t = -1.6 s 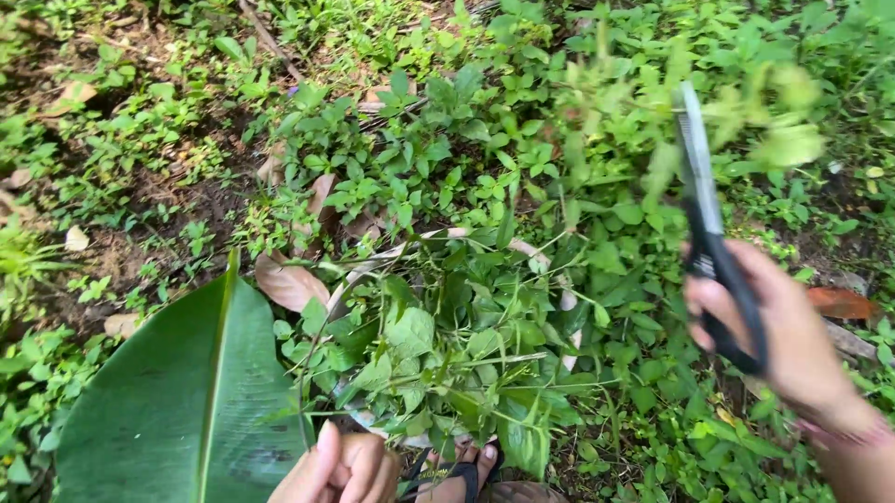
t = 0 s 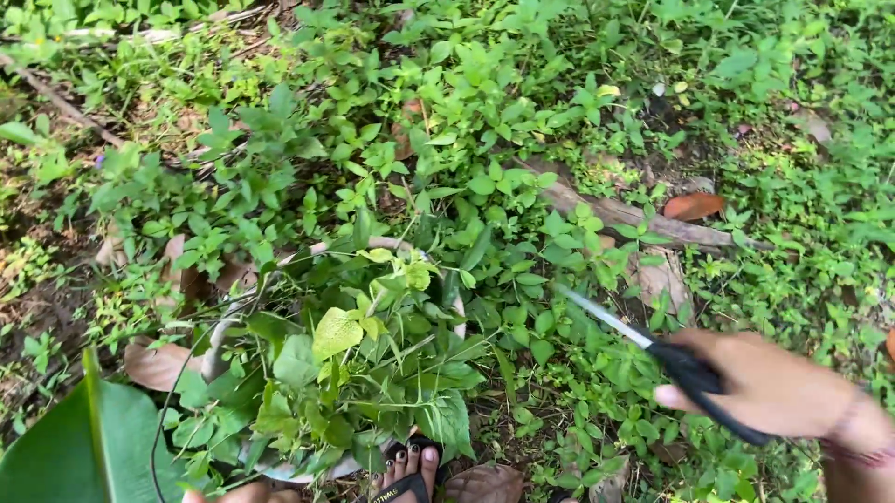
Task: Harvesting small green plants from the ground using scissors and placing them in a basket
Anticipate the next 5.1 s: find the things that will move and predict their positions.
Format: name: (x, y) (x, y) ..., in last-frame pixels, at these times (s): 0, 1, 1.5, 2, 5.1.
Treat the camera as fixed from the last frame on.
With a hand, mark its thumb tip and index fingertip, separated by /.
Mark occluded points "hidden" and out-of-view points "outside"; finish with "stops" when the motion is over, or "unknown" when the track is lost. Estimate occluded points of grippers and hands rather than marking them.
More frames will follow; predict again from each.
black-handled scissors: (663, 352) (542, 357) (601, 346) (560, 318) (594, 312)
right hand: (665, 398)/(667, 373) (533, 382)/(559, 381) (587, 369)/(608, 375) (554, 335)/(571, 344) (633, 358)/(637, 325)

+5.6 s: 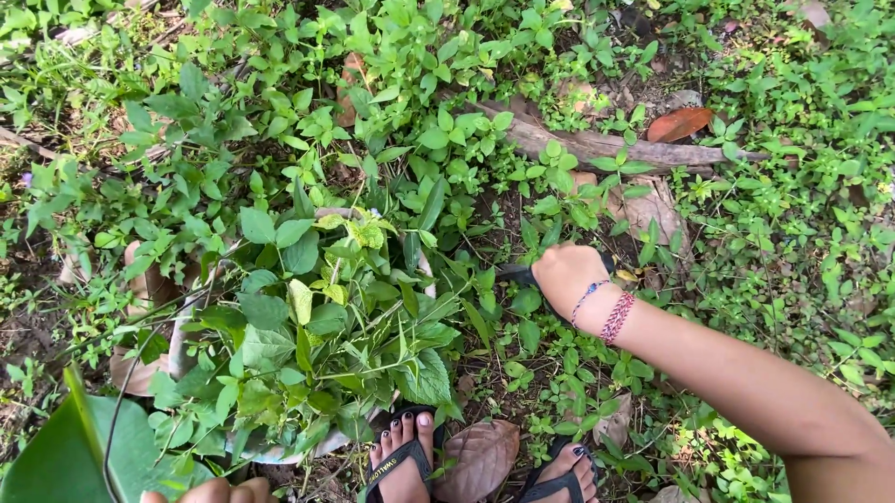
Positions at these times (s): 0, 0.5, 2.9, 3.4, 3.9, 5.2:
black-handled scissors: (526, 274) (574, 259) (669, 264) (682, 264) (672, 211) (630, 166)
right hand: (557, 275)/(558, 280) (610, 301)/(604, 257) (677, 267)/(693, 257) (695, 270)/(706, 260) (686, 227)/(695, 215) (677, 244)/(661, 153)

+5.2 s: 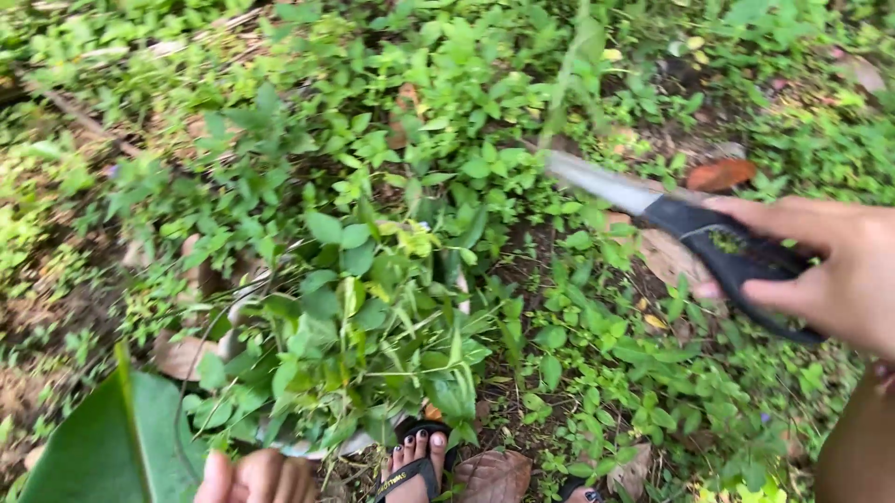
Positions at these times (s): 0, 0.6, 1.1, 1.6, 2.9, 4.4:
black-handled scissors: (668, 214) (452, 299) (671, 239) (522, 187) (509, 192) (595, 145)
thin green sprig: (571, 84) (297, 326) stops
left hand: (217, 453)/outside (209, 462)/outside (211, 458)/outside (441, 434)/(424, 426) (441, 435)/(426, 431) (447, 425)/(430, 419)
right hand: (711, 295)/(702, 204) (513, 330)/(469, 270) (724, 301)/(703, 219) (516, 218)/(538, 199) (528, 204)/(528, 179) (605, 230)/(615, 143)

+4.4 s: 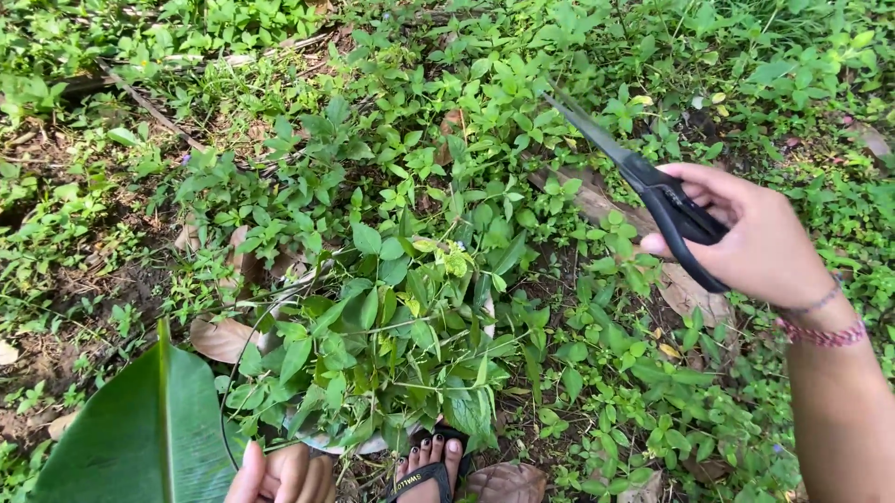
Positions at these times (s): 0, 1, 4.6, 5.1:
black-handled scissors: (640, 173) (554, 216) (523, 145) (607, 150)
large leafy green sprig: hidden hidden (505, 99) (533, 102)
right hand: (646, 249)/(657, 174) (547, 239)/(580, 240) (535, 171)/(542, 128) (599, 184)/(613, 151)

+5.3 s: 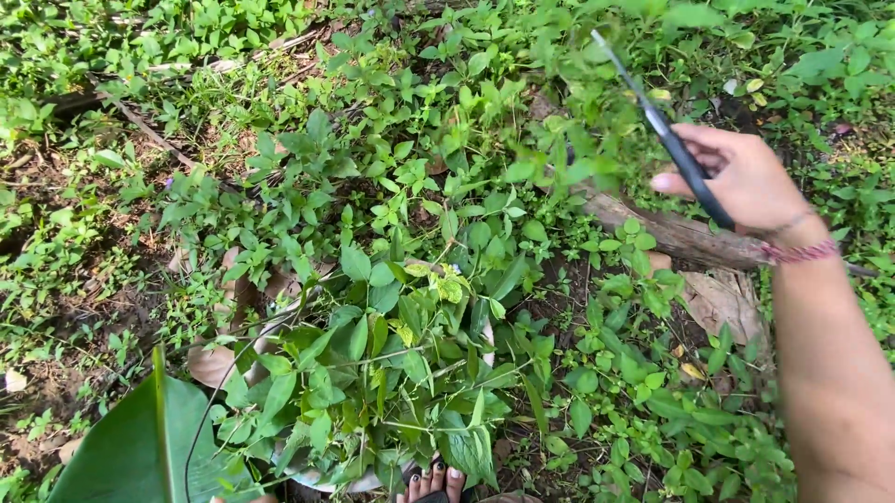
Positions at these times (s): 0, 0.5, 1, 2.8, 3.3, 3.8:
black-handled scissors: (666, 134) (493, 370) (476, 362) (598, 237) (655, 238) (618, 207)
large leafy green sprig: (587, 91) (348, 324) (294, 395) stops
right hand: (656, 187)/(651, 145) (536, 436)/(509, 343) (534, 382)/(485, 330) (610, 278)/(620, 241) (643, 279)/(678, 239) (625, 240)/(629, 210)

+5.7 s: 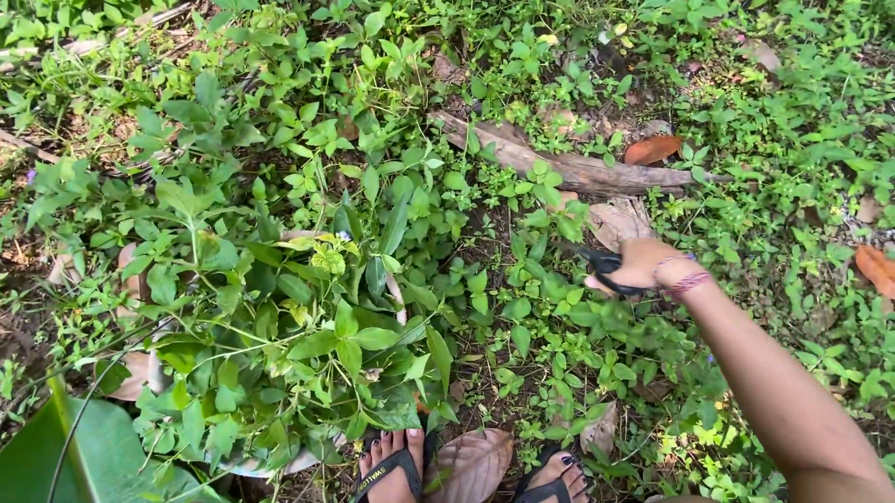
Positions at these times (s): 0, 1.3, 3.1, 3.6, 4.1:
black-handled scissors: (598, 261) (572, 244) (584, 213) (590, 203) (406, 348)
small leafy green sprig: hidden (538, 201) (539, 188) (477, 138) (349, 350)
right hand: (587, 291)/(624, 284) (577, 274)/(601, 261) (602, 234)/(612, 215) (608, 270)/(582, 205) (430, 358)/(439, 392)

